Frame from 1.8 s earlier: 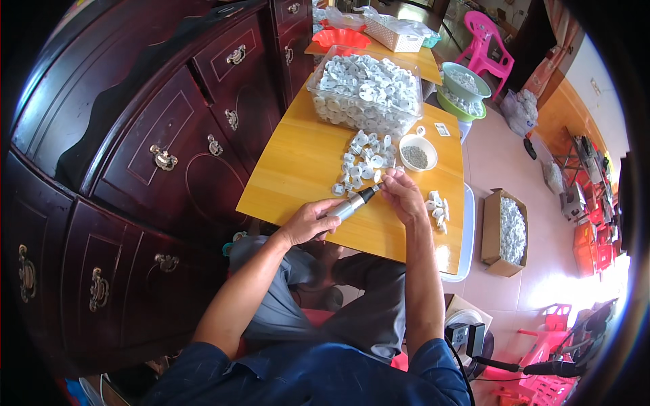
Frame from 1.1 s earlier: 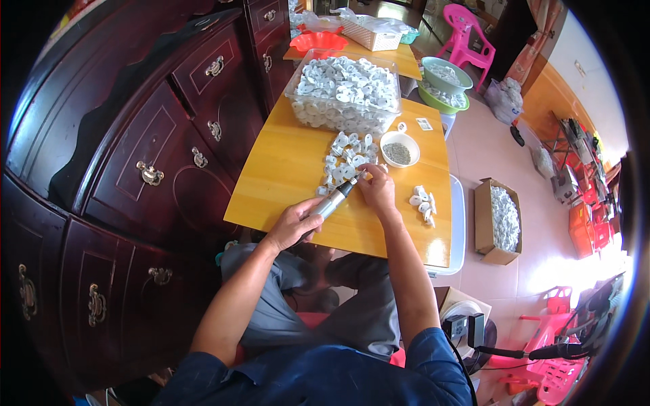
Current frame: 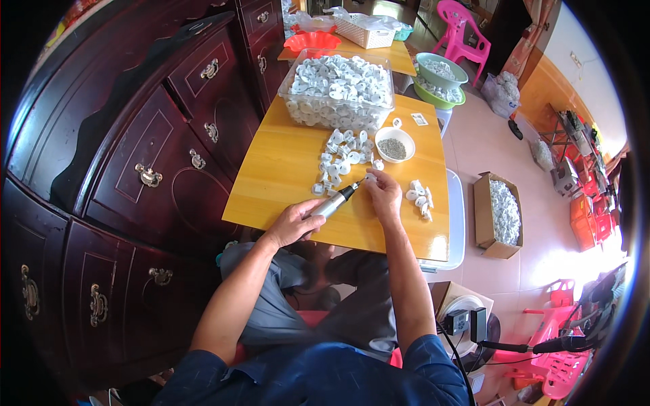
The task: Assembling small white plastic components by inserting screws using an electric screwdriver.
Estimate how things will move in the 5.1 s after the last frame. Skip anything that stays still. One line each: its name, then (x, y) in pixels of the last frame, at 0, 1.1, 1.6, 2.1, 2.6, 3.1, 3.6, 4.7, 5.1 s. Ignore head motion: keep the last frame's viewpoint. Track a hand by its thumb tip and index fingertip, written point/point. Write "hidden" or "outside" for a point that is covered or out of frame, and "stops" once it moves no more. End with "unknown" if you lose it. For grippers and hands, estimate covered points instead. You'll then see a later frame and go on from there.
small white plastic component: (372, 178) (368, 182) (367, 182) (366, 182) (396, 195) hidden hidden hidden hidden
right hand: (367, 180)/(369, 171) (364, 185)/(365, 174) (364, 186)/(364, 174) (362, 184)/(365, 175) (390, 193)/(390, 187) (413, 203)/(423, 186) (404, 173)/(406, 163) (391, 148)/(388, 146) (402, 156)/(398, 154)

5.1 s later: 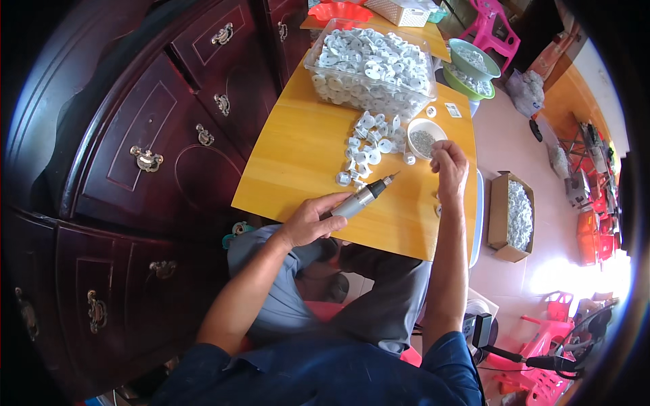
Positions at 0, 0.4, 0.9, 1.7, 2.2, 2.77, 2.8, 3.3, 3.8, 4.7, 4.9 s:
silver electric screwdriver: (355, 203) (357, 203) (358, 201) (357, 202) (357, 201) (347, 186) (347, 187) (348, 187) (353, 192) (359, 198) (358, 199)
small white plastic component: hidden hidden hidden hidden hidden hidden hidden (367, 175) (402, 180) stops
tiny metal screw: (432, 155) (404, 176) (404, 178) (395, 176) (394, 176) hidden hidden hidden hidden hidden hidden
left hand: (347, 221)/(353, 196) (350, 221)/(357, 196) (350, 219)/(357, 196) (346, 218)/(354, 196) (346, 217)/(353, 195) (339, 205)/(343, 184) (339, 206)/(343, 184) (340, 206)/(344, 184) (343, 211)/(346, 188) (348, 216)/(353, 195) (348, 217)/(353, 197)
right hand: (437, 150)/(433, 148) (410, 176)/(408, 171) (410, 174)/(407, 173) (398, 171)/(398, 166) (399, 171)/(400, 168) (373, 180)/(381, 169) (368, 182)/(376, 169) (363, 181)/(368, 168) (393, 183)/(402, 170) (406, 179)/(405, 173) (402, 178)/(400, 173)

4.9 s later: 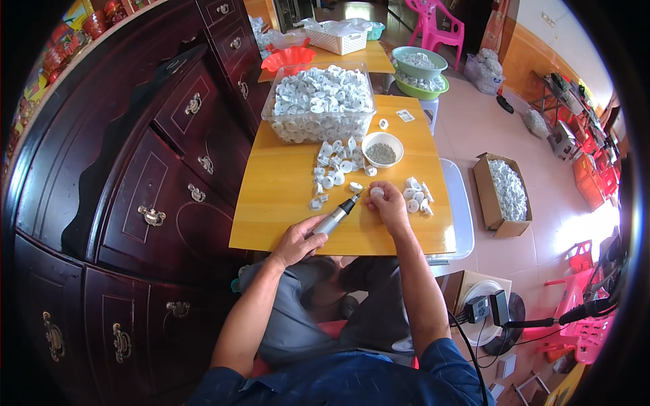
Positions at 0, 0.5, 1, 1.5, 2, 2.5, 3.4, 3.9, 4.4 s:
right hand: (372, 190)/(370, 187) (371, 193)/(369, 186) (369, 196)/(370, 187) (370, 197)/(370, 187) (366, 196)/(367, 188) (398, 197)/(398, 192) (382, 158)/(384, 155) (382, 152)/(379, 150) (378, 171)/(377, 170)

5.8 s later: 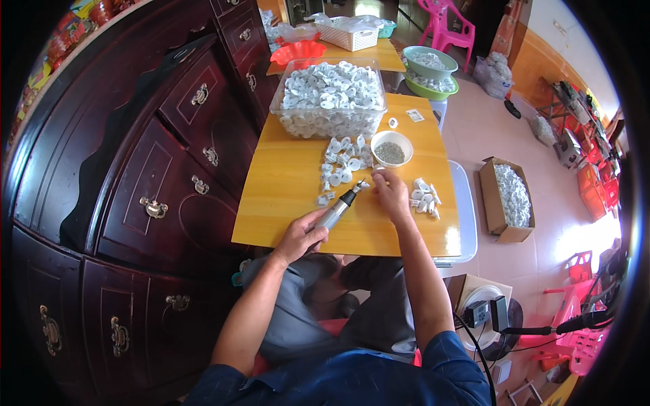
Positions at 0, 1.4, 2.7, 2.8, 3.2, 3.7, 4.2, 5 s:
small white plastic component: (364, 185) (388, 194) (380, 192) (379, 192) (379, 192) (378, 194) (384, 191) hidden
right hand: (375, 177)/(373, 175) (383, 193)/(383, 186) (375, 193)/(374, 186) (375, 193)/(374, 186) (373, 195)/(373, 187) (372, 196)/(372, 190) (377, 194)/(375, 189) (390, 149)/(389, 147)

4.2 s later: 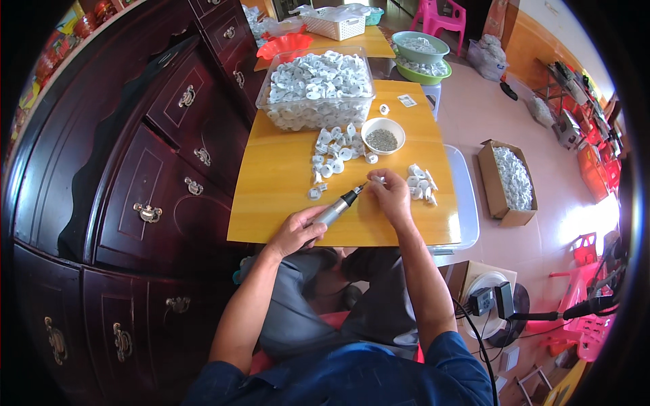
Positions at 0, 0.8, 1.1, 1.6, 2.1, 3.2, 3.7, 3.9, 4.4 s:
silver electric screwdriver: (334, 210) (334, 211) (334, 211) (334, 211) (335, 209) (334, 208) (323, 201) (316, 197) (326, 203)
small white plastic component: hidden hidden hidden hidden hidden hidden hidden (347, 163) (367, 169)
tiny metal screw: hidden hidden hidden hidden (383, 128) (366, 176) (346, 164) hidden hidden
left hand: (325, 225)/(332, 208) (328, 226)/(334, 209) (326, 227)/(331, 209) (327, 226)/(333, 208) (327, 225)/(332, 207) (328, 225)/(333, 205) (318, 217)/(322, 200) (309, 211)/(315, 195) (321, 217)/(326, 201)
right hand: (372, 182)/(370, 178) (383, 136)/(383, 134) (378, 144)/(383, 141) (384, 142)/(383, 139) (385, 128)/(384, 131) (370, 169)/(369, 165) (360, 159)/(357, 156) (339, 168)/(346, 158) (361, 171)/(361, 163)

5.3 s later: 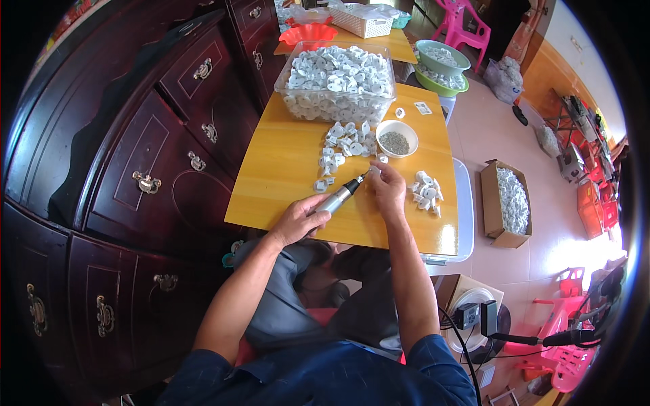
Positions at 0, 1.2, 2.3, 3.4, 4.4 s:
silver electric screwdriver: (336, 199) (335, 201) (312, 189) stops
small white plastic component: (374, 171) (374, 174) (401, 184) stops
left hand: (330, 213)/(333, 198) (328, 213)/(332, 199) (314, 204)/(304, 186) (308, 207)/(306, 188) (308, 209)/(308, 189)
right hand: (370, 173)/(371, 163) (369, 177)/(371, 167) (399, 141)/(396, 138) (393, 140)/(391, 139) (342, 148)/(342, 148)

